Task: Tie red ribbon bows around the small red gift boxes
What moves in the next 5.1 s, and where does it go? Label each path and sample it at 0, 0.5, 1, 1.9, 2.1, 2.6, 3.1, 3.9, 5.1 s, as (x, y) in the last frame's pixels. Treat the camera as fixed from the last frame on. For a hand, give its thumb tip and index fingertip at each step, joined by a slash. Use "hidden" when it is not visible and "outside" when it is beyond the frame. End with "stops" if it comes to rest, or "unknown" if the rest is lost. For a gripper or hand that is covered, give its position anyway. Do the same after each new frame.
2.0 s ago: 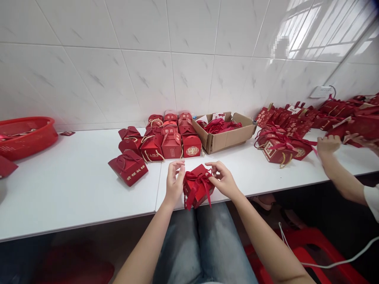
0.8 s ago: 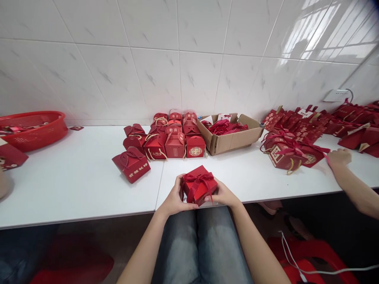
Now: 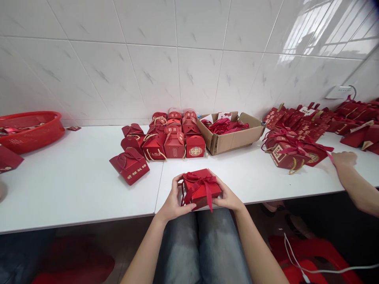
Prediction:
red gift box with ribbon bow: (201, 189) (200, 189) (201, 191) (202, 193) (202, 186) (203, 180) (194, 177) (200, 172) (208, 167)
left hand: (195, 205)/(186, 175) (195, 207)/(187, 174) (196, 210)/(185, 173) (197, 210)/(186, 174) (197, 209)/(189, 174) (192, 201)/(187, 174) (186, 185)/(183, 173) (185, 188)/(179, 174) (197, 191)/(190, 178)
right hand: (209, 201)/(209, 171) (208, 207)/(208, 174) (208, 215)/(210, 171) (206, 210)/(211, 174) (207, 200)/(215, 171) (207, 194)/(215, 167) (209, 194)/(210, 172) (215, 178)/(209, 175) (224, 172)/(220, 164)

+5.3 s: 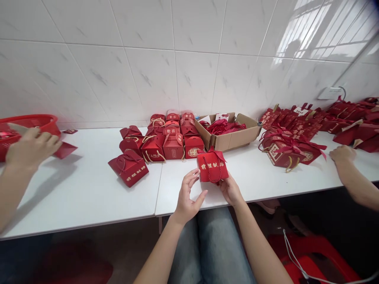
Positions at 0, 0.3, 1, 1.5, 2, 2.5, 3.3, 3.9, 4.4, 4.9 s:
red gift box with ribbon bow: (212, 166) (214, 166) (230, 165) (234, 164) (236, 164) (232, 164) (233, 164) (233, 166) (255, 171) (256, 172)
left hand: (204, 192)/(197, 176) (207, 194)/(201, 176) (197, 191)/(195, 176) (196, 191)/(196, 180) (194, 193)/(198, 184) (191, 195)/(198, 185) stops
right hand: (221, 172)/(217, 164) (222, 172)/(216, 167) (245, 171)/(230, 168) (244, 171)/(226, 166) (245, 171)/(227, 166) (244, 170)/(230, 169) (245, 171)/(230, 168) (247, 171)/(231, 169) (243, 180)/(242, 167) (245, 177)/(242, 167)

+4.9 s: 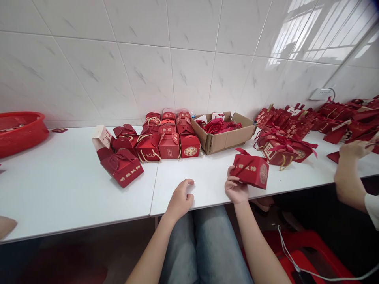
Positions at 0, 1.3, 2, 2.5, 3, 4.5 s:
red gift box with ribbon bow: (251, 170) hidden (221, 169) (264, 160) (273, 154) (288, 150)
left hand: (187, 195)/(195, 184) (190, 191)/(188, 170) (192, 193)/(197, 175) (191, 192)/(198, 182) (189, 191)/(197, 181) unknown

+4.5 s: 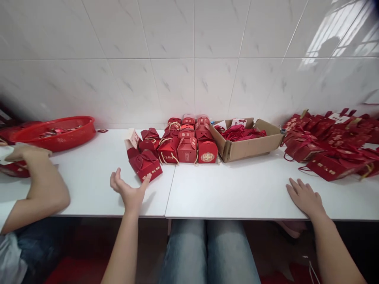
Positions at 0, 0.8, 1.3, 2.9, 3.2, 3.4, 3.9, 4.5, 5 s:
red gift box with cord handles: (146, 166) (181, 173) (179, 169) hidden hidden (177, 167) stops
cardboard box of ribbons: (246, 140) (246, 140) (246, 140) (257, 137) (256, 137) (255, 137) (257, 138) (256, 137) (248, 138)
right hand: (288, 185)/(290, 179) (287, 186)/(290, 181) (248, 152)/(252, 136) (244, 155)/(242, 147) (244, 157)/(240, 158) (243, 158)/(237, 158) (246, 154)/(242, 145) (258, 148)/(266, 134) (256, 149)/(264, 136)

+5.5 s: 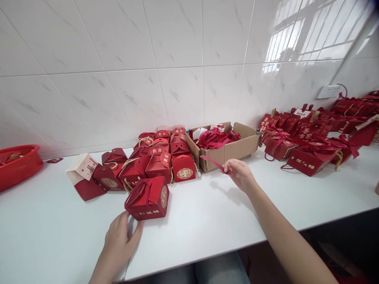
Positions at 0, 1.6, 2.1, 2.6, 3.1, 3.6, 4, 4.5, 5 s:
red ribbon strip: (214, 163) (214, 180) (212, 181) (216, 179) (214, 182) (202, 165) (186, 190) (192, 191) (190, 190)
red and cream cartoon couple gift box: (86, 178) (86, 178) (74, 179) (179, 223) (163, 192) (185, 184) (185, 189) (184, 195) (183, 198)
right hand: (229, 161)/(231, 172) (210, 180)/(205, 181) (207, 184)/(207, 183) (210, 184)/(206, 181) (211, 184)/(208, 185) (199, 165)/(202, 162) (188, 190)/(182, 192) (193, 189)/(190, 191) (192, 188)/(189, 189)

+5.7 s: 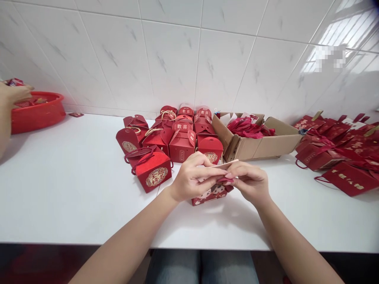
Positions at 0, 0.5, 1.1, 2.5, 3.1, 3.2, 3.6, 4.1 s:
red ribbon strip: (227, 179) (227, 180) (225, 175) (219, 167) (208, 165) (209, 165) (219, 161) (223, 156)
red and cream cartoon couple gift box: (211, 185) (211, 185) (213, 185) (210, 184) (206, 174) (205, 174) (205, 174) (207, 177)
left hand: (218, 177)/(228, 175) (215, 174)/(225, 168) (211, 176)/(216, 171) (221, 173)/(215, 167) (205, 154)/(197, 155) (205, 154)/(197, 155) (208, 157)/(200, 158) (212, 162)/(204, 161)
right hand: (227, 180)/(226, 180) (228, 179)/(227, 181) (226, 174)/(224, 175) (225, 168)/(219, 167) (216, 173)/(219, 172) (217, 173)/(219, 173) (229, 164)/(227, 166) (237, 155)/(237, 160)

